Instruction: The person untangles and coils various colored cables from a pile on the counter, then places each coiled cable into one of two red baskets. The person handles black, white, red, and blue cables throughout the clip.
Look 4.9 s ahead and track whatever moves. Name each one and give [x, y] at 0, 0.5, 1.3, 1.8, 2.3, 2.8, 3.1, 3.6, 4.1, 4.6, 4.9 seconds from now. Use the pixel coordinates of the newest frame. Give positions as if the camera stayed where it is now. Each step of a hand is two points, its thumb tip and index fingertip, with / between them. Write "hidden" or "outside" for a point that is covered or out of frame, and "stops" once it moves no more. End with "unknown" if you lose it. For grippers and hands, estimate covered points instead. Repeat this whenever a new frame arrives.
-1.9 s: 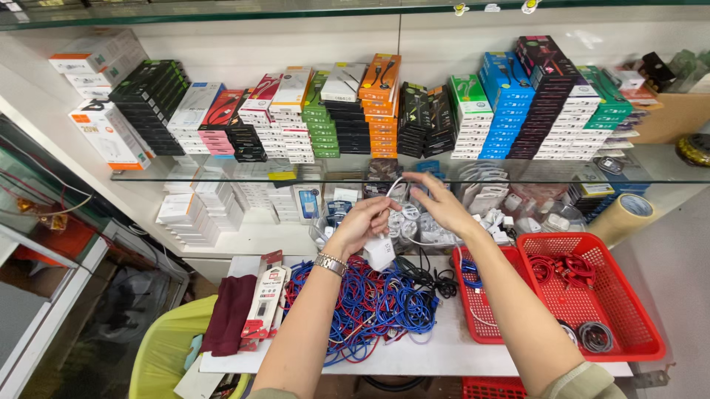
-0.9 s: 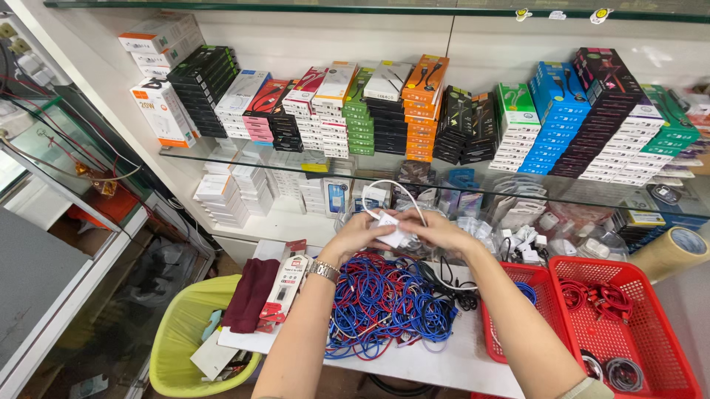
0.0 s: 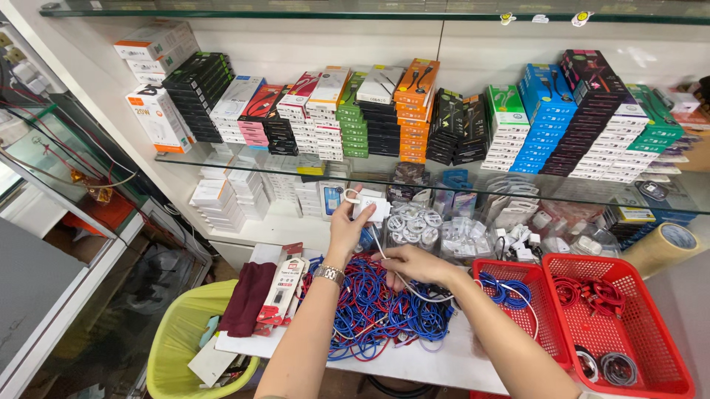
white charger with cable: [373, 207] [408, 227] [413, 225] [390, 214] [409, 205] [385, 206] [405, 236] [383, 215] [401, 245] [401, 251] [401, 253]
left hand: [374, 208]/[363, 186] [393, 222]/[401, 208] [395, 213]/[406, 203] [400, 218]/[394, 199] [387, 191]/[400, 181] [396, 212]/[390, 197] [396, 219]/[407, 216] [393, 213]/[387, 200] [395, 229]/[401, 223] [410, 242]/[410, 230] [408, 238]/[413, 234]
right hand: [383, 263]/[372, 261] [427, 206]/[421, 204] [424, 210]/[417, 204] [411, 234]/[410, 236] [424, 209]/[415, 212] [413, 228]/[411, 231] [436, 214]/[431, 212] [386, 259]/[383, 262] [429, 224]/[427, 222] [422, 234]/[416, 218] [420, 240]/[414, 223]

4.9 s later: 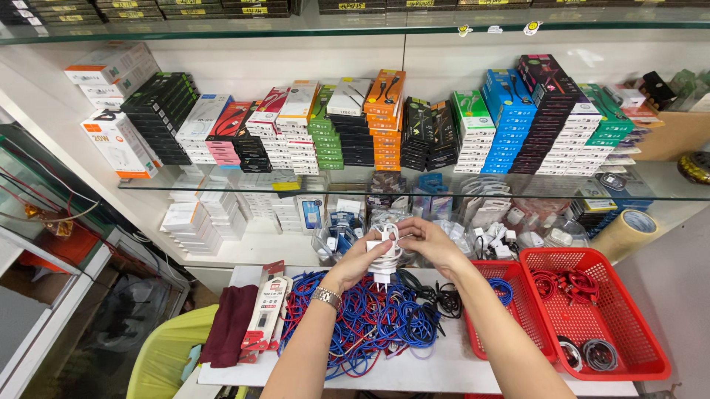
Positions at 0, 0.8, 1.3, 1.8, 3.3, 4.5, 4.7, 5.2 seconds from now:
white charger with cable: [383, 258] [384, 254] [397, 259] [447, 266] [566, 324] [580, 330] stops
left hand: [388, 243]/[393, 238] [391, 230]/[402, 237] [406, 233]/[409, 247] [442, 257]/[444, 256] [561, 315]/[555, 310] [560, 317]/[559, 312] [558, 321]/[555, 310] [570, 326]/[566, 313]
right hand: [400, 244]/[393, 227] [403, 244]/[410, 222] [423, 241]/[437, 230] [447, 267]/[454, 258] [573, 329]/[568, 328] [610, 346]/[605, 349] [599, 363]/[598, 355] [594, 361]/[591, 348]

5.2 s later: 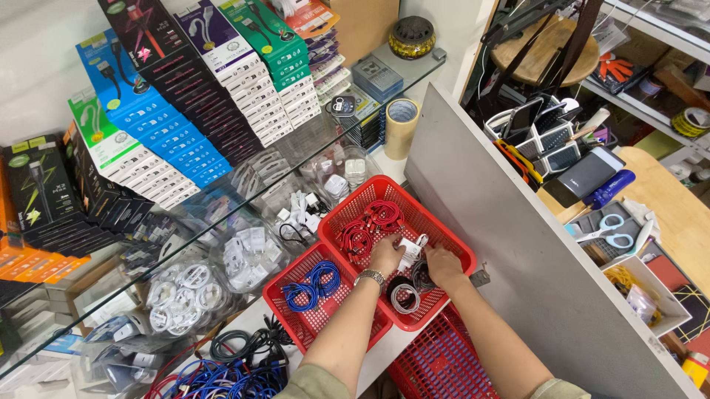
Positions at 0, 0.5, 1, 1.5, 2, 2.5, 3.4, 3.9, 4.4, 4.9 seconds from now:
white charger with cable: [408, 254] [418, 268] [425, 268] [434, 268] stops
coiled grey cable: [425, 275] [441, 247] [433, 275] [413, 297] [402, 317] stops
black cable: [274, 335] [274, 335] [274, 335] [274, 335] [274, 335] [274, 335] [252, 350] [172, 327] [105, 364] outside
left hand: [404, 247]/[398, 234] [419, 258]/[414, 246] [415, 244]/[411, 240] [407, 278]/[411, 274] [331, 246]/[338, 242] [208, 318]/[219, 309] [207, 374]/[215, 358] [117, 375]/[137, 385] outside outside
right hand: [435, 261]/[428, 248] [448, 249]/[451, 233] [438, 276]/[441, 261] [424, 279]/[425, 277] [343, 248]/[343, 244] [232, 307]/[232, 305] [214, 334]/[217, 333] [208, 304]/[214, 297] [137, 322]/[146, 322] outside

